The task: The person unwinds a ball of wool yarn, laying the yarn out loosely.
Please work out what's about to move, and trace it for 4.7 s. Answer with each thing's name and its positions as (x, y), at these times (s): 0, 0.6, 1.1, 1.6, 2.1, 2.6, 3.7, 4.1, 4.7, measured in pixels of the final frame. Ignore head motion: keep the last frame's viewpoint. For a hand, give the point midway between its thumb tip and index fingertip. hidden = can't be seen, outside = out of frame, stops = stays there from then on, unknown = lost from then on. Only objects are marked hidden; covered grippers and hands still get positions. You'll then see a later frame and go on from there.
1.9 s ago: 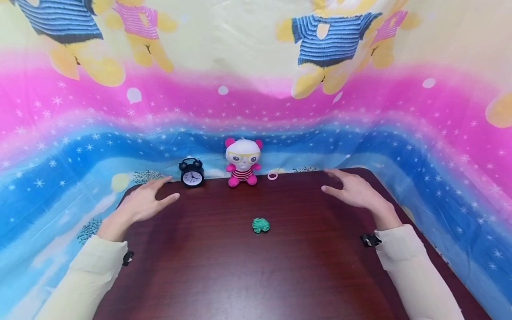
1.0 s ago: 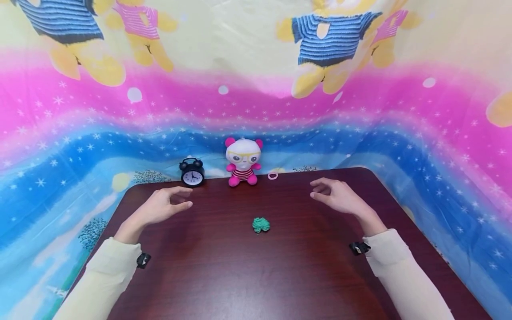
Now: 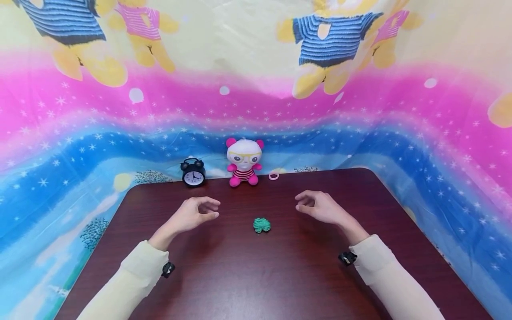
left hand: (221, 211) (235, 214) (245, 219) (250, 221) (255, 223) (257, 225) (259, 221) stops
right hand: (298, 205) (287, 215) (280, 221) (276, 224) (273, 227) (272, 228) (270, 220) (268, 216) (268, 215)

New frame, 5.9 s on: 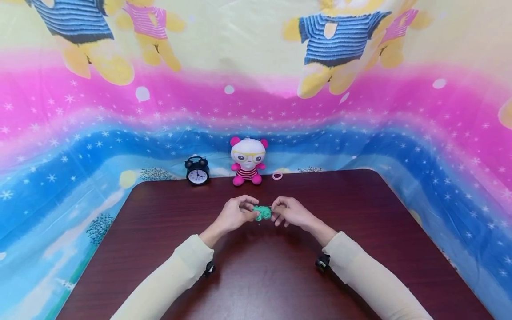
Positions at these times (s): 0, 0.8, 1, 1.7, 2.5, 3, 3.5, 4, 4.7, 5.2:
green ball of wool yarn: (263, 213) (257, 209) (253, 211) (248, 206) (237, 197) (239, 207) (232, 206) (227, 204) (227, 213) (225, 208)
left hand: (261, 210) (256, 210) (257, 211) (251, 204) (243, 198) (244, 209) (237, 204) (233, 204) (233, 214) (230, 207)
right hand: (274, 209) (282, 205) (285, 200) (293, 197) (299, 195) (308, 189) (319, 186) (328, 183) (343, 177) (347, 179)

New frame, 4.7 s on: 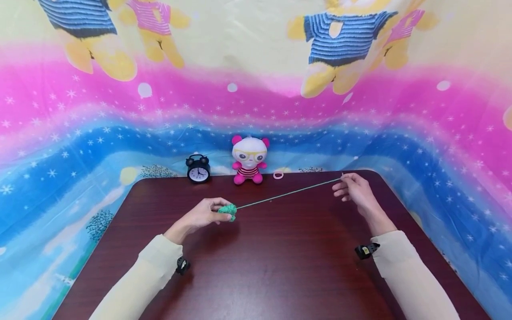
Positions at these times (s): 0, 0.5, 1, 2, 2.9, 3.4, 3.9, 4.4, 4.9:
green ball of wool yarn: (228, 212) (226, 207) (231, 201) (241, 201) (245, 203) (247, 203) (249, 205) stops
left hand: (234, 213) (231, 206) (234, 199) (243, 199) (246, 200) (247, 201) (249, 202) stops
right hand: (345, 177) (349, 179) (341, 195) (334, 201) (295, 205) (280, 207) (269, 209) (262, 210) (261, 213)

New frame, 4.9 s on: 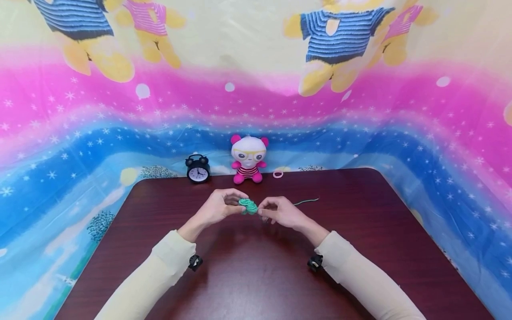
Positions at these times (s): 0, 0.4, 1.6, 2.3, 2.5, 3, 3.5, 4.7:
green ball of wool yarn: (249, 206) (249, 206) (239, 203) (236, 204) (235, 202) (234, 205) (229, 204) (231, 198)
left hand: (249, 204) (249, 205) (246, 203) (241, 202) (240, 201) (239, 205) (234, 202) (233, 199)
right hand: (260, 212) (260, 213) (282, 192) (297, 187) (301, 184) (315, 177) (325, 175) (333, 186)

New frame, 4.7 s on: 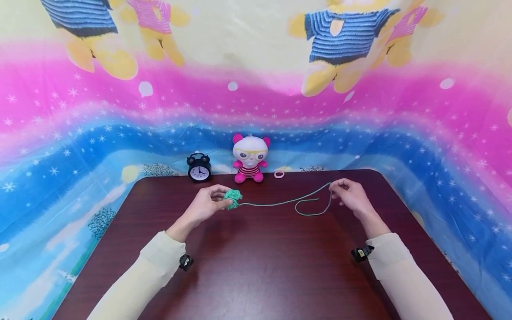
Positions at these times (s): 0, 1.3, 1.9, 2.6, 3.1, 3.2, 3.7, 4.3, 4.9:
green ball of wool yarn: (233, 197) (239, 199) (239, 200) (239, 200) (242, 201) (242, 201) (242, 202) (240, 204) (239, 208)
left hand: (235, 198) (241, 199) (242, 198) (242, 199) (244, 201) (244, 201) (245, 201) (244, 202) (245, 206)
right hand: (334, 186) (310, 197) (290, 202) (272, 208) (259, 211) (257, 212) (252, 214) (258, 211) (274, 194)

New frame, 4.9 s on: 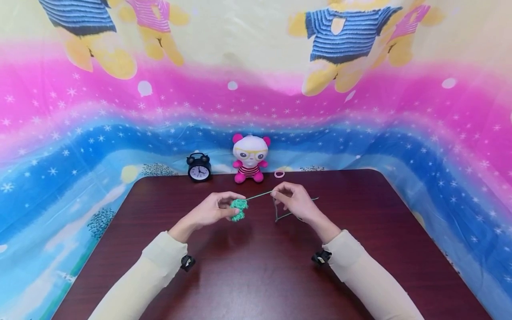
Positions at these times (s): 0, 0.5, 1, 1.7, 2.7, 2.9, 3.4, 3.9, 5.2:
green ball of wool yarn: (239, 208) (234, 204) (230, 206) (227, 204) (226, 202) (226, 201) (227, 200) (230, 201) (232, 200)
left hand: (245, 207) (239, 201) (236, 205) (231, 203) (229, 200) (228, 200) (230, 200) (233, 200) (236, 199)
right hand: (274, 194) (290, 186) (309, 177) (332, 172) (354, 173) (355, 174) (350, 181) (350, 183) (297, 197)

